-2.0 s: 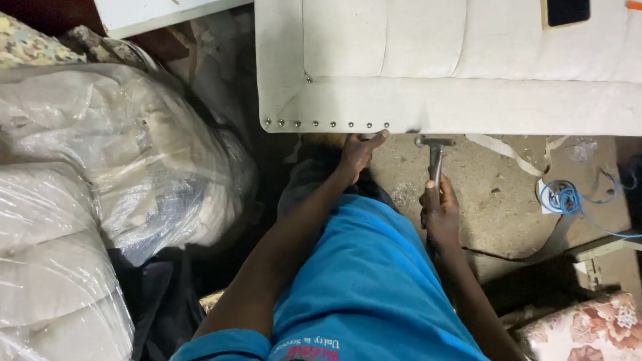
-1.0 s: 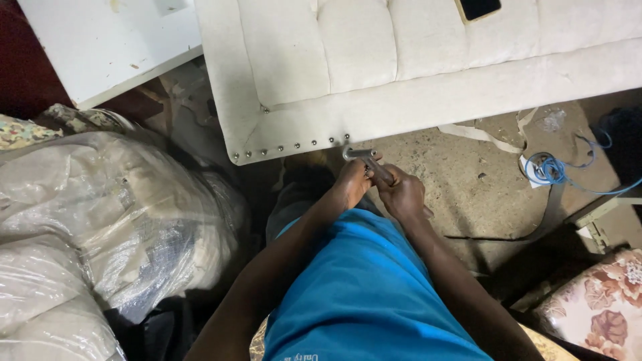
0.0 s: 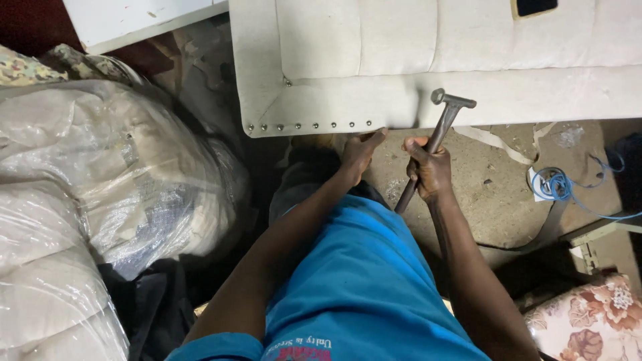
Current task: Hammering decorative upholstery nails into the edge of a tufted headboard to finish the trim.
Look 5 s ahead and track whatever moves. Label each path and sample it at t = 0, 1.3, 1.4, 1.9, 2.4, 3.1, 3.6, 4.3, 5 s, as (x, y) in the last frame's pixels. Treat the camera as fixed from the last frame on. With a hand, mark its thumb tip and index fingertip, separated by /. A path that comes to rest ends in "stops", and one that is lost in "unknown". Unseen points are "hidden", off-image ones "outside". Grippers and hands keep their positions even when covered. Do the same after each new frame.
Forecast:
metal tack hammer: (434, 140) (413, 114) (410, 113) (415, 114) (416, 116) (412, 119) (406, 150) stops
left hand: (385, 132)/(379, 136) (387, 120)/(383, 131) (387, 124)/(384, 132) (394, 122)/(383, 133) (387, 124)/(384, 117) (389, 120)/(385, 117) (384, 122)/(385, 118) (372, 125)/(368, 119) (365, 128)/(364, 123)
right hand: (406, 139)/(411, 142) (384, 106)/(396, 114) (379, 110)/(391, 117) (381, 109)/(395, 118) (385, 110)/(396, 123) (384, 112)/(397, 125) (407, 159)/(413, 139) (403, 159)/(409, 140) (406, 161)/(415, 144)

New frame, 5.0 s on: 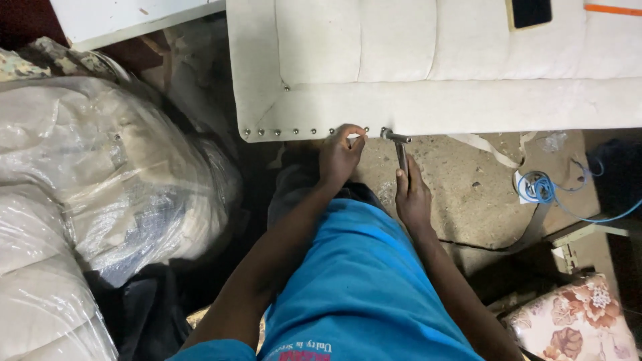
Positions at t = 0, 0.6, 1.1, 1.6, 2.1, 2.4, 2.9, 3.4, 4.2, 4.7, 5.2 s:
metal tack hammer: (402, 163) (425, 189) (451, 153) (454, 163) (458, 173) (462, 128) (437, 124) (432, 123) (440, 128) (456, 138) (438, 150)
silver dome-head nail: hidden hidden hidden hidden (430, 171) (441, 125) (418, 117) (410, 124) stops
left hand: (365, 137)/(365, 133) (367, 162)/(376, 163) (424, 160)/(423, 170) (455, 146)/(462, 164) (421, 145)/(421, 168) (416, 128)/(396, 131) (413, 128)/(397, 122) (410, 125)/(397, 120) (412, 126)/(392, 123) (411, 125)/(394, 123) (408, 133)/(389, 124)
right hand: (406, 172)/(415, 155) (412, 194)/(412, 200) (446, 161)/(438, 156) (442, 176)/(441, 171) (433, 163)/(435, 177) (444, 121)/(444, 128) (420, 116)/(419, 121) (414, 119)/(414, 125) (441, 121)/(432, 118) (456, 150)/(464, 125) (443, 158)/(453, 135)

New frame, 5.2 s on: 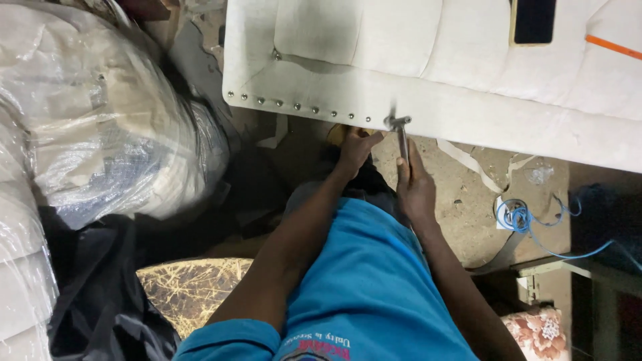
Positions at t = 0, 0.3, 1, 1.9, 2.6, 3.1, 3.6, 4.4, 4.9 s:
metal tack hammer: (404, 152) (432, 156) (423, 183) (422, 167) (428, 132) (427, 126) (430, 130) (431, 154) (437, 159)
handful of upholstery nails: hidden hidden (382, 166) (395, 155) hidden hidden hidden hidden hidden
left hand: (386, 134)/(372, 123) (383, 137)/(370, 126) (367, 148)/(382, 150) (406, 134)/(410, 136) (407, 127)/(394, 124) (405, 126)/(398, 134) (409, 125)/(393, 120) (404, 129)/(389, 129) (386, 121)/(381, 140)
right hand: (407, 161)/(421, 140) (419, 169)/(434, 146) (401, 178)/(406, 175) (410, 159)/(406, 163) (413, 125)/(413, 132) (409, 120)/(411, 128) (417, 119)/(416, 128) (433, 161)/(441, 140) (432, 171)/(447, 151)

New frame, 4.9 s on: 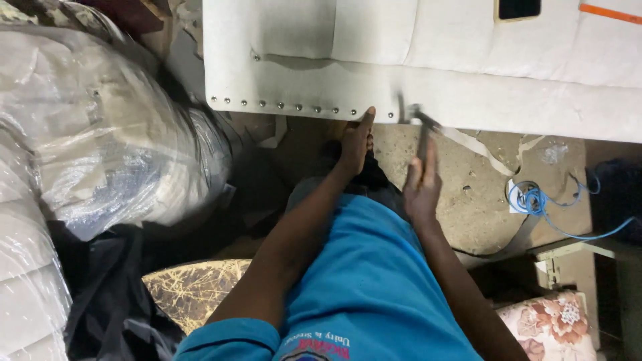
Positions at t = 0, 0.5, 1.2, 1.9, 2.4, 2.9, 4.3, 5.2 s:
metal tack hammer: (422, 148) (422, 167) (423, 166) (429, 121) (426, 118) (438, 128) (436, 134) (418, 117)
left hand: (372, 113)/(369, 133) (371, 125)/(370, 134) (399, 134)/(404, 130) (406, 121)/(395, 120) (406, 119)/(394, 117) (406, 126)/(393, 128) (401, 124)/(403, 117) (390, 126)/(398, 125)
right hand: (417, 162)/(432, 140) (410, 169)/(419, 159) (410, 154)/(409, 165) (413, 113)/(413, 118) (408, 112)/(408, 118) (437, 119)/(436, 115) (421, 123)/(419, 120) (406, 115)/(408, 118)

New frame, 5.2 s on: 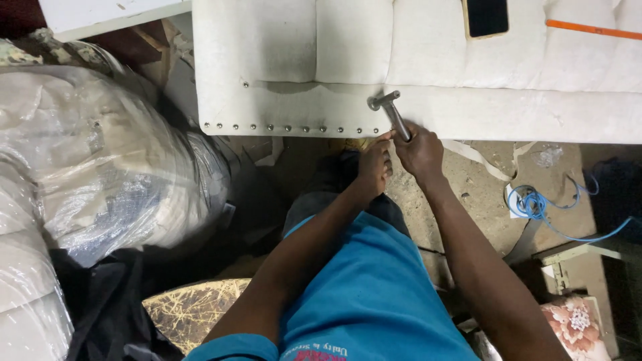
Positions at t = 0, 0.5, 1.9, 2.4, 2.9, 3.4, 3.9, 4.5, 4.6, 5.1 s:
metal tack hammer: (403, 132) (421, 141) (417, 172) (407, 177) (410, 179) (412, 182) (399, 150) (462, 137) (440, 132) (392, 127)
left hand: (378, 142)/(385, 141) (381, 150)/(385, 146) (398, 149)/(393, 142) (406, 147)/(399, 148) (410, 151)/(403, 151) (408, 155)/(401, 155) (399, 125)/(395, 131) (392, 195)/(397, 161) (385, 196)/(393, 168) (375, 175)/(382, 162)
right hand: (391, 131)/(394, 134) (410, 129)/(408, 132) (435, 164)/(417, 166) (425, 171)/(409, 170) (425, 173)/(408, 171) (426, 178)/(407, 173) (415, 145)/(400, 141) (448, 122)/(450, 130) (418, 121)/(419, 135) (391, 135)/(398, 142)

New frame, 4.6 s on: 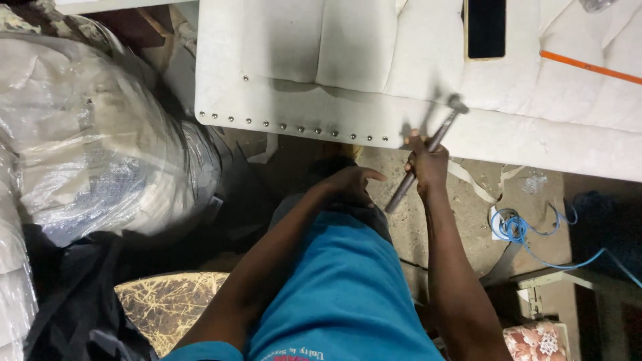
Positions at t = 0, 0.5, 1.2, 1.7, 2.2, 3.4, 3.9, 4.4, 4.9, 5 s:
metal tack hammer: (431, 146) (386, 136) (405, 143) (406, 111) (417, 134) (388, 96) (392, 98) (378, 127) stops
silver dome-head nail: hidden hidden (385, 140) (383, 93) (399, 121) (367, 89) (369, 93) stops
left hand: (372, 204)/(383, 177) (365, 182)/(373, 170) (360, 159)/(368, 142) (377, 136)/(382, 113) (357, 126)/(368, 102) (359, 105)/(360, 92) (369, 98)/(361, 105) (367, 97)/(366, 102) stops
right hand: (412, 133)/(411, 147) (384, 144)/(390, 151) (382, 140)/(387, 143) (383, 103)/(384, 119) (403, 121)/(402, 122) (369, 91)/(374, 98) (369, 92)/(374, 97) (372, 125)/(388, 103) stops

